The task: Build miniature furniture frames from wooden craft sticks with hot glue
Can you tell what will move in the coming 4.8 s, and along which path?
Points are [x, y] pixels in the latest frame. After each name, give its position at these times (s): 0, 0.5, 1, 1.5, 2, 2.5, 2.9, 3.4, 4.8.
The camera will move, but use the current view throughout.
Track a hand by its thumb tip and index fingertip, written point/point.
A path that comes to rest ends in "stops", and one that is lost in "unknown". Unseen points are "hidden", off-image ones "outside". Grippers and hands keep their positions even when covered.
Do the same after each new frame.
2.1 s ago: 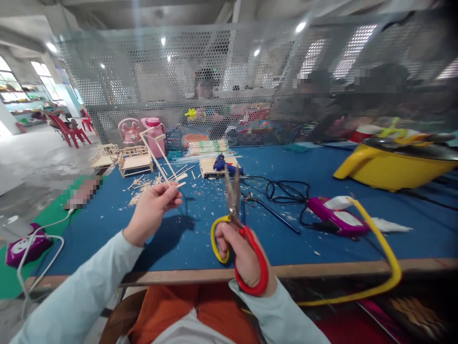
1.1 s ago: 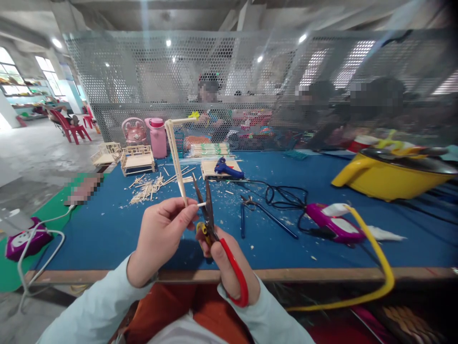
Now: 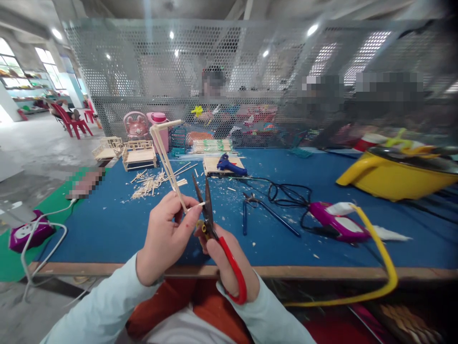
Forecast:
rectangular wooden stick frame: [170, 164] [174, 162] [164, 164] [189, 200] [192, 199] [192, 198] [190, 199] [193, 197] [199, 195]
red and yellow handled scissors: [216, 239] [216, 240] [224, 232] [268, 216] [268, 205] [279, 208] stops
left hand: [198, 208]/[199, 210] [198, 210]/[202, 217] [192, 201]/[194, 207] [159, 202]/[173, 192] [192, 196]/[188, 181] [191, 198]/[187, 181] [159, 161]/[163, 156] [176, 185]/[179, 181] [190, 196]/[183, 182]
right hand: [204, 239]/[195, 237] [202, 240]/[198, 240] [205, 226]/[207, 238] [251, 210]/[254, 224] [268, 208]/[279, 215] [195, 202]/[199, 185] [209, 183]/[209, 169] [211, 188]/[210, 184] [219, 209]/[221, 206]

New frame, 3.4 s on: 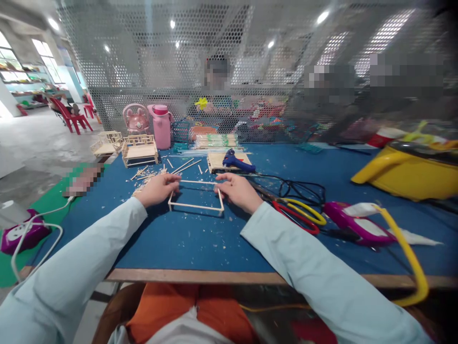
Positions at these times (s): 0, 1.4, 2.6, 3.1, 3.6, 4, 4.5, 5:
rectangular wooden stick frame: [197, 196] [203, 193] [207, 193] [204, 191] [201, 191] [201, 194] stops
red and yellow handled scissors: [292, 209] [292, 209] [292, 209] [292, 209] [292, 209] [282, 205] [281, 207] [298, 212]
left hand: [179, 183]/[181, 178] [194, 194]/[186, 180] [198, 201]/[200, 186] [201, 184]/[189, 171] [205, 190]/[190, 178] [152, 155]/[153, 152] [163, 187]/[175, 180] [178, 192]/[184, 183]
right hand: [216, 186]/[214, 181] [225, 208]/[227, 205] [251, 185]/[242, 178] [209, 181]/[206, 169] [198, 188]/[201, 173] [265, 191]/[266, 193] [264, 206]/[272, 210] [227, 201]/[223, 187]

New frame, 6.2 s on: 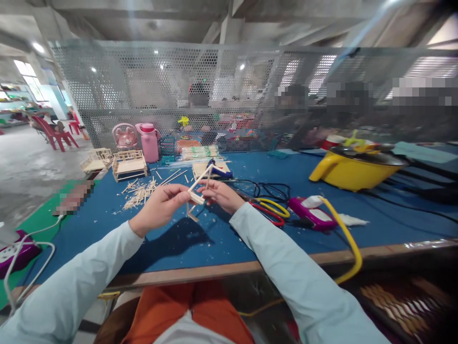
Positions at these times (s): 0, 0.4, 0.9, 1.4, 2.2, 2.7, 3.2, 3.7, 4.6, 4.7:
rectangular wooden stick frame: [200, 189] [181, 193] [180, 197] stops
left hand: [194, 193]/[196, 202] [190, 204]/[184, 207] [162, 189]/[161, 193] [173, 205]/[170, 206] [168, 199]/[162, 188] [167, 200]/[163, 188] [162, 192]/[159, 190] [170, 201]/[163, 213] [188, 200]/[190, 189] [198, 208]/[204, 194]
right hand: [202, 193]/[196, 185] [223, 184]/[219, 174] [202, 206]/[196, 201] [201, 203]/[200, 206] [201, 212]/[202, 211] [202, 211]/[205, 213] [209, 201]/[208, 201] [200, 203]/[203, 210] [231, 194]/[234, 200] [232, 199]/[235, 205]

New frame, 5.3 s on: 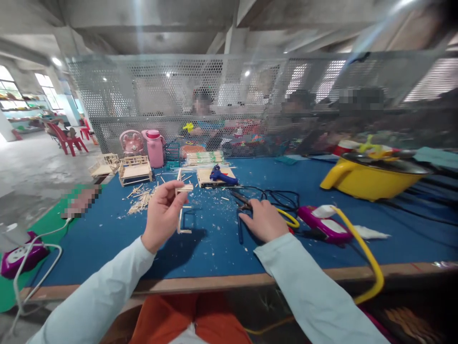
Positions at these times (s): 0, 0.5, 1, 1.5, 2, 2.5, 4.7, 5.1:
rectangular wooden stick frame: [182, 201] [176, 205] [179, 209] [178, 210] [177, 210] [172, 215] [163, 195] [177, 197]
red and yellow handled scissors: [270, 212] [257, 212] [257, 217] [257, 217] [257, 217] [251, 215] [231, 256] [204, 260]
blue handled nippers: [240, 222] [240, 222] [231, 218] [227, 220] [210, 223] [216, 221] stops
left hand: [188, 192]/[184, 185] [183, 195]/[179, 186] [186, 199]/[184, 191] [185, 198]/[183, 191] [182, 197]/[180, 191] [171, 209]/[173, 207] [175, 203]/[172, 200] [186, 212]/[185, 210]
right hand: [242, 213]/[250, 208] [243, 214]/[253, 216] [235, 226]/[241, 234] [230, 234]/[236, 241] [215, 241]/[210, 230] [235, 215]/[241, 214] [218, 247]/[210, 230] [200, 259]/[188, 234]

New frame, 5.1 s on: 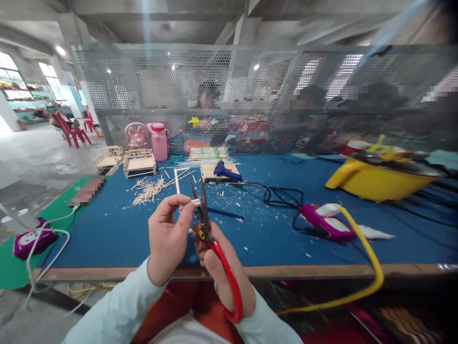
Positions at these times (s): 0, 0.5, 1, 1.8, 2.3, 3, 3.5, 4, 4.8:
rectangular wooden stick frame: [183, 189] [185, 187] [180, 190] [181, 191] [185, 193] [176, 203] [181, 197] [186, 188] [187, 191]
red and yellow handled scissors: [213, 247] [209, 245] [209, 245] [208, 248] [208, 250] [254, 232] [277, 214] stops
blue handled nippers: [222, 213] [222, 213] [222, 213] [222, 213] [222, 213] [222, 213] [222, 213] [227, 203] [235, 221]
left hand: [191, 204]/[190, 202] [193, 208]/[192, 204] [193, 209]/[192, 209] [192, 211]/[194, 211] [193, 213]/[193, 210] [193, 210]/[190, 198] [190, 200]/[192, 195] [192, 202]/[199, 202] [171, 192]/[170, 188]
right hand: [204, 249]/[192, 225] [194, 243]/[189, 226] [198, 250]/[190, 234] [202, 256]/[192, 238] [199, 256]/[191, 232] [240, 227]/[247, 214] [226, 224]/[228, 207] [224, 214]/[232, 208] [201, 203]/[198, 205]

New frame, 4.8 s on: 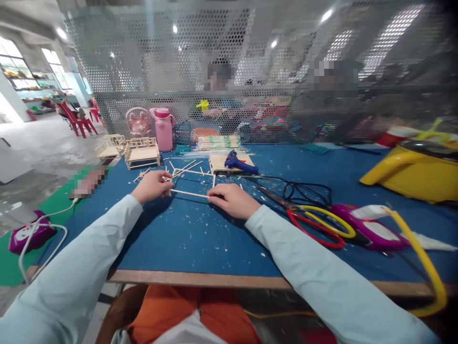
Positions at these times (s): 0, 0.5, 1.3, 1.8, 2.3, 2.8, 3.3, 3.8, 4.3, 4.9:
blue handled nippers: [248, 221] [252, 231] hidden hidden hidden hidden hidden hidden hidden hidden
left hand: [175, 185]/[174, 181] [171, 176]/[170, 179] [177, 190]/[178, 188] [174, 180]/[175, 182] [177, 195]/[174, 198] [163, 176]/[162, 188] [173, 184]/[174, 183] [178, 191]/[177, 193] [181, 188]/[182, 178] [181, 184]/[180, 174]
right hand: [209, 199]/[205, 201] [228, 189]/[225, 180] [213, 201]/[213, 199] [213, 203]/[211, 198] [214, 196]/[211, 196] [213, 194]/[212, 198] [221, 196]/[215, 188] [218, 196]/[216, 197] [216, 185]/[209, 174] [213, 183]/[210, 171]

